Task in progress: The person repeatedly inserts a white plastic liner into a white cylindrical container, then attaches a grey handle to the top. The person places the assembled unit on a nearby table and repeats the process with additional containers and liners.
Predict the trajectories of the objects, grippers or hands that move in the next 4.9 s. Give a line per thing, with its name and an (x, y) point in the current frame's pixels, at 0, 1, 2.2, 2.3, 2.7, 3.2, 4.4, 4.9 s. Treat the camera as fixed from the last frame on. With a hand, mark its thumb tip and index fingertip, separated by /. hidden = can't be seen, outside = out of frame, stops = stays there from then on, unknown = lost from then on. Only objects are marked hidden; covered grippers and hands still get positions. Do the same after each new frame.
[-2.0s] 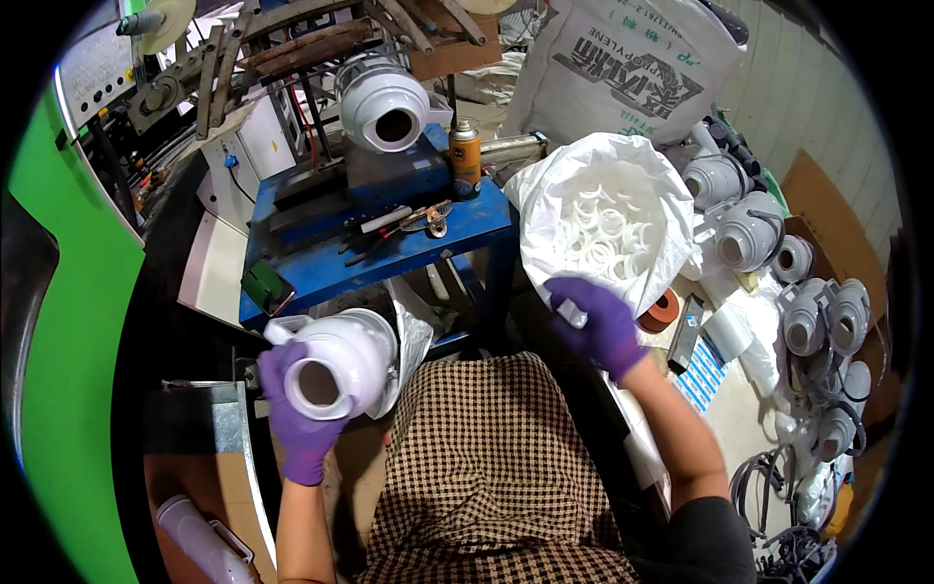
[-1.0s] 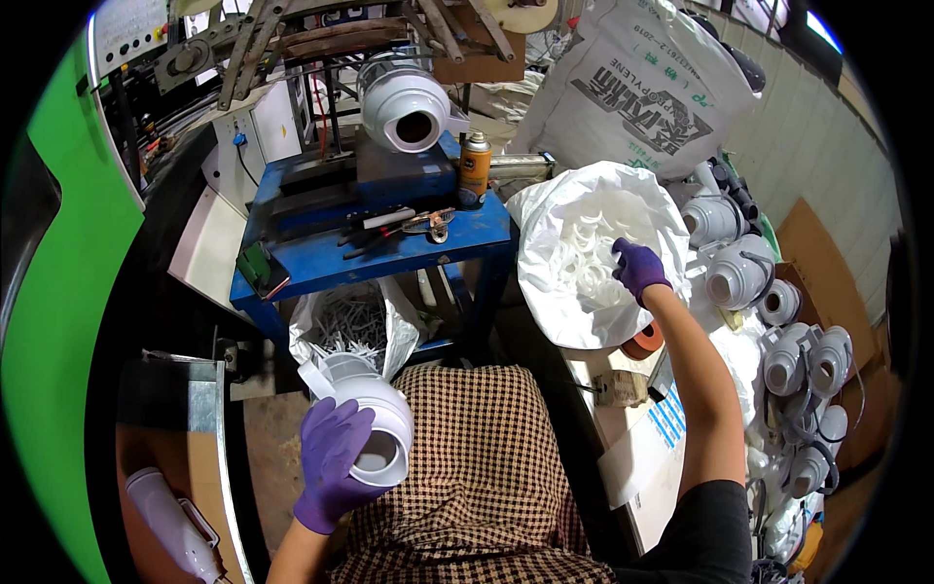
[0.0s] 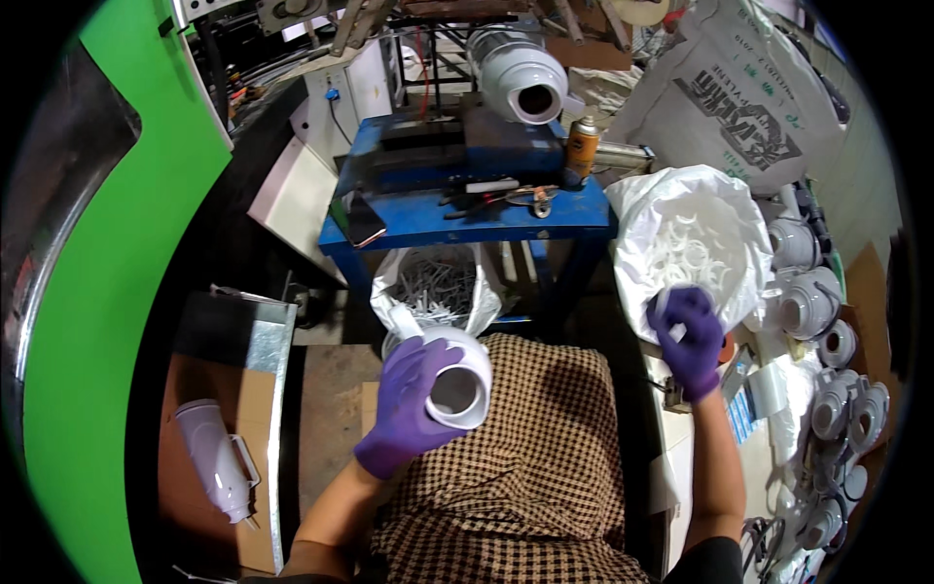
white cylindrical container: (445, 372) (495, 357) (552, 377) (545, 377) (560, 372) (519, 374) (531, 60) (594, 89)
white cylindrical container: (520, 76) (520, 76) (520, 76) (520, 76) (520, 76) (520, 76) (548, 382) (637, 391)
blue and white sticker: hidden hidden (603, 331) (584, 321) (583, 307) hidden hidden hidden
left hand: (471, 412)/(456, 357) (507, 412)/(504, 374) (486, 458)/(524, 479) (482, 458)/(522, 488) (492, 484)/(512, 452) (459, 479)/(445, 447) (552, 115)/(563, 90) (584, 436)/(634, 420)
right hand: (655, 317)/(657, 311) (482, 446)/(475, 424) (618, 321)/(617, 329) (595, 306)/(596, 318) (589, 306)/(597, 298) (551, 317)/(569, 319) (548, 517)/(550, 511) (651, 347)/(679, 318)

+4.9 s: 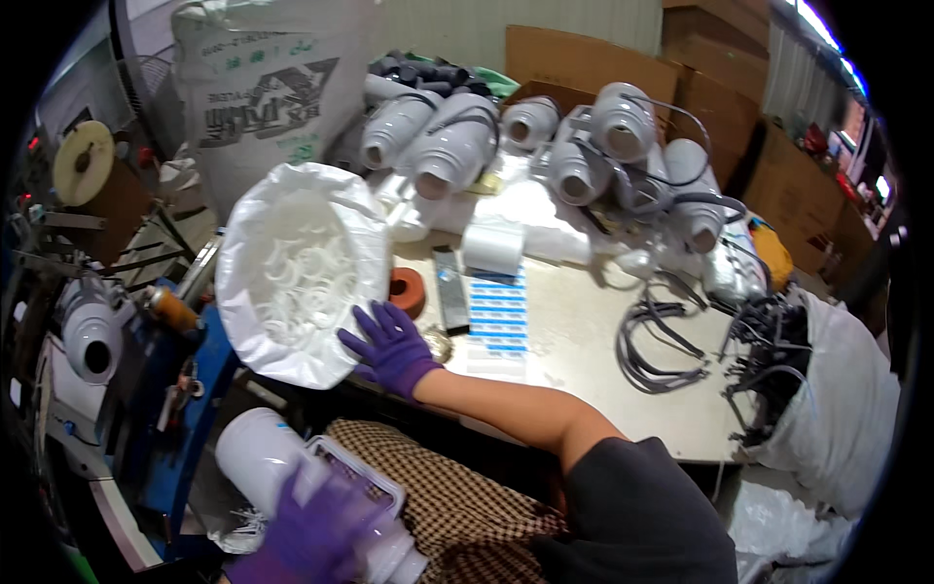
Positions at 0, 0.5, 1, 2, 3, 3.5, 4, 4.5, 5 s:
white cylindrical container: (309, 489) (295, 503) (280, 529) outside (277, 575) outside (280, 570) (387, 170) (529, 108)
grey curved handle: hidden hidden (678, 197) (177, 455) (189, 372) (182, 387) (198, 357) hidden hidden
left hand: (352, 527)/(360, 482) (369, 575)/(383, 554) unknown
right hand: (360, 367)/(346, 327) (645, 320)/(653, 286) (660, 272)/(664, 256) (252, 495)/(249, 484) (281, 371)/(257, 414) (264, 370)/(243, 429) (272, 382)/(239, 409) (486, 181)/(484, 156) (505, 167)/(516, 151)

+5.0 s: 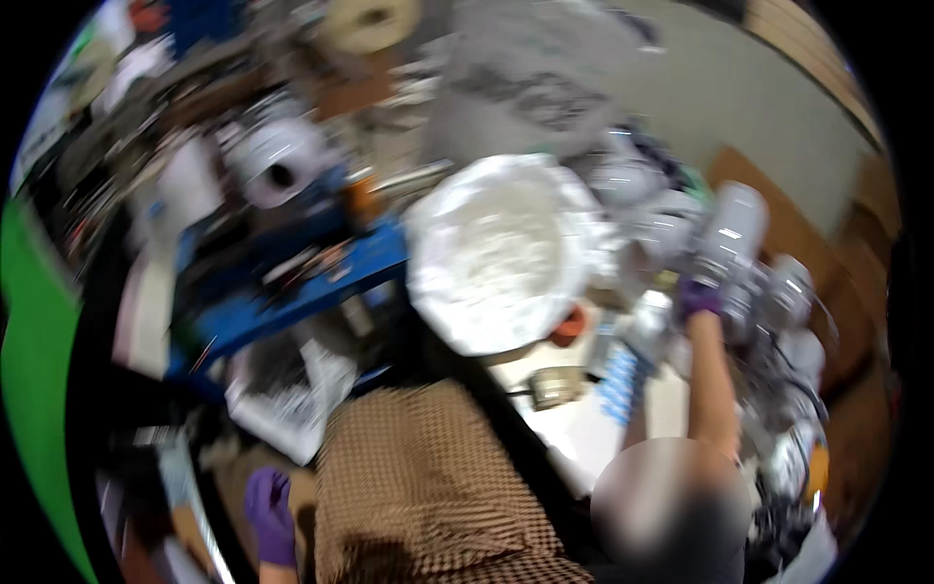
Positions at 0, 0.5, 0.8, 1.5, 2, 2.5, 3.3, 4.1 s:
white cylindrical container: (728, 238) hidden hidden hidden (718, 255) stops
white cylindrical container: outside outside (201, 578) (196, 581) (249, 507) (269, 466) (257, 429) (263, 474)
white plastic liner ring: hidden hidden hidden hidden hidden hidden (533, 275) (324, 477)
white plastic sprue: hidden hidden hidden (185, 563) (336, 502) (371, 485) hidden hidden
left hand: (269, 480)/(274, 473) outside outside (201, 565)/(169, 556) (358, 515)/(310, 475) (359, 487)/(349, 457) (279, 476)/(222, 432) (332, 489)/(299, 439)
right hand: (686, 273)/(700, 266) (631, 321)/(625, 308) (528, 361)/(521, 339) (421, 442)/(415, 444) (352, 543)/(321, 504) (374, 529)/(362, 488) (533, 295)/(531, 289) (355, 502)/(341, 482)

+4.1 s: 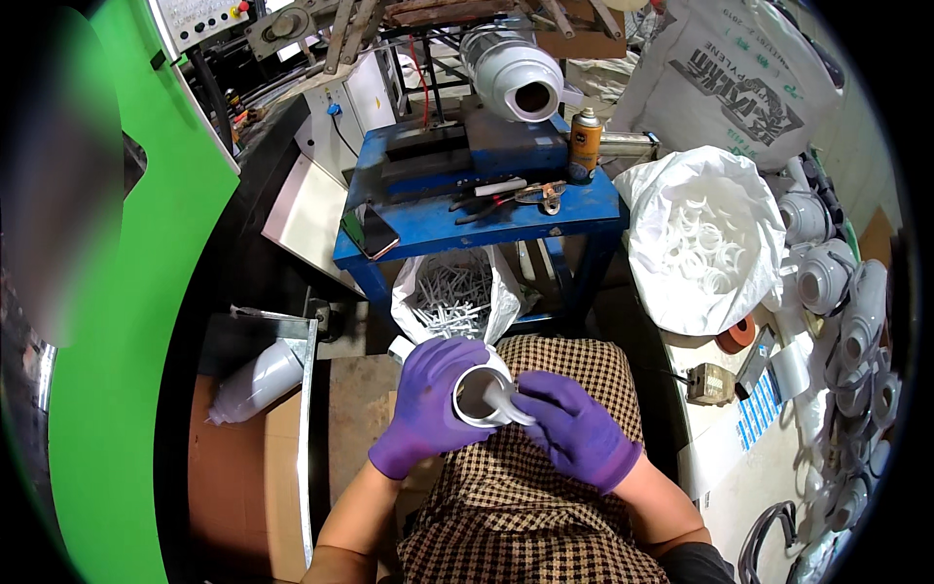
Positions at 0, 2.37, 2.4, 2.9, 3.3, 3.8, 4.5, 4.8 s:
white cylindrical container: (515, 76) (515, 76) (515, 76) (515, 76) (515, 76) (515, 76) (573, 375) (576, 382)
white cylindrical container: (464, 383) (561, 386) (553, 383) (559, 381) (554, 379) (510, 374) (442, 158) (608, 51)
blue and white sticker: hidden (741, 433) (739, 431) (669, 377) (578, 316) (533, 302) (450, 74) hidden
left hand: (497, 417)/(489, 358) (514, 496)/(541, 485) (518, 514)/(547, 498) (529, 501)/(558, 501) (537, 508)/(563, 503) (483, 483)/(448, 426) (364, 272)/(337, 218) (563, 128)/(567, 96)
right hand: (525, 436)/(522, 412) (735, 434)/(745, 424) (733, 439)/(741, 430) (682, 378)/(679, 373) (585, 311)/(590, 322) (560, 285)/(579, 242) (586, 495)/(598, 486) (588, 512)/(584, 506)

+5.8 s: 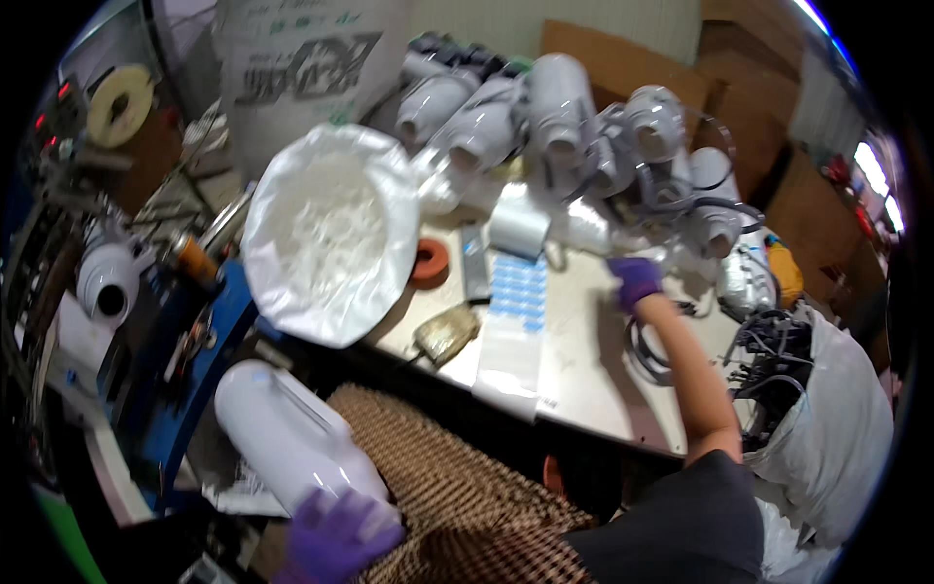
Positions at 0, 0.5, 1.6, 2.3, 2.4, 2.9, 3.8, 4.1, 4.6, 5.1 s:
white cylindrical container: (299, 445) (287, 496) (322, 512) (342, 503) (344, 503) (342, 489) (337, 495) (354, 474) (841, 216) (772, 227)
grey curved handle: hidden (637, 280) (155, 354) (192, 573) outside (215, 335) (197, 321) (302, 389) (851, 266) (817, 239)
left hand: (365, 529)/(373, 506) (164, 433)/(167, 424) (192, 438)/(227, 429) (208, 426)/(243, 401) (211, 428)/(238, 412) (201, 447)/(190, 415) (214, 444)/(207, 411) (225, 520)/(182, 464) (248, 517)/(243, 505) (256, 536)/(258, 525)
right hand: (615, 296)/(611, 273) (671, 275)/(669, 272) (217, 373)/(216, 378) (261, 533)/(256, 521) (270, 547)/(259, 531) (295, 341)/(268, 391) (277, 332)/(231, 351) (323, 390)/(284, 362) (812, 258)/(803, 256) (743, 267)/(743, 268)

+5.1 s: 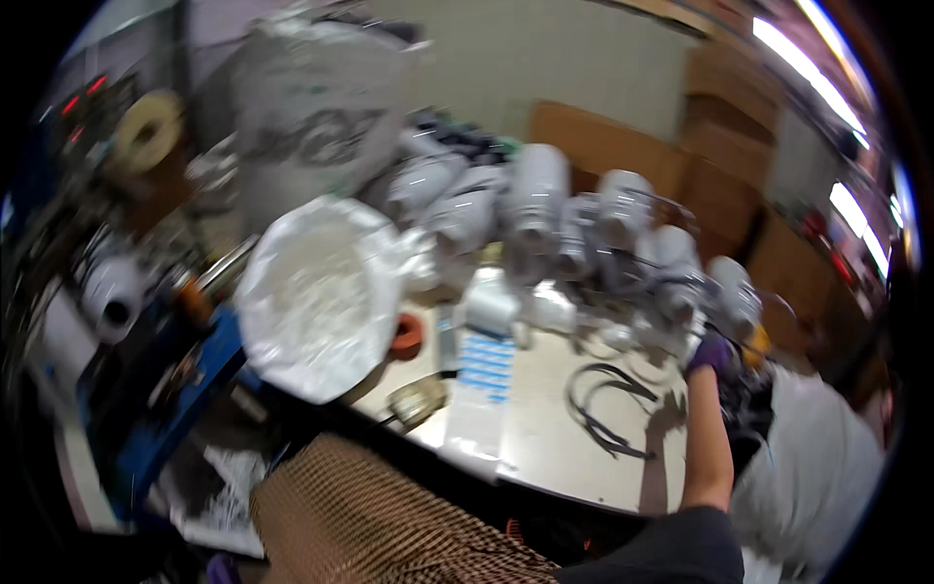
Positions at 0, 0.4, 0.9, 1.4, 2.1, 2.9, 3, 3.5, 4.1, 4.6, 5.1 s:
white cylindrical container: (730, 299) hidden hidden hidden hidden hidden hidden hidden (446, 463) stops
white cylindrical container: hidden hidden hidden hidden outside outside outside (174, 563) (123, 504) (122, 538) (169, 563)
white plastic liner ring: hidden hidden hidden hidden hidden hidden hidden hidden hidden (340, 289) (256, 562)
white plastic sprue: hidden hidden hidden hidden (206, 500) outside (263, 582) (303, 558) (318, 395) hidden hidden
left hand: (219, 568)/(222, 558) outside outside outside unknown
right hand: (703, 340)/(704, 341) (428, 442)/(412, 435) (314, 524)/(293, 526) (330, 543)/(302, 545) (272, 541)/(256, 533) outside/(258, 568) outside (321, 583)/(295, 569) (307, 402)/(294, 392) (338, 296)/(342, 294) (281, 561)/(256, 562)

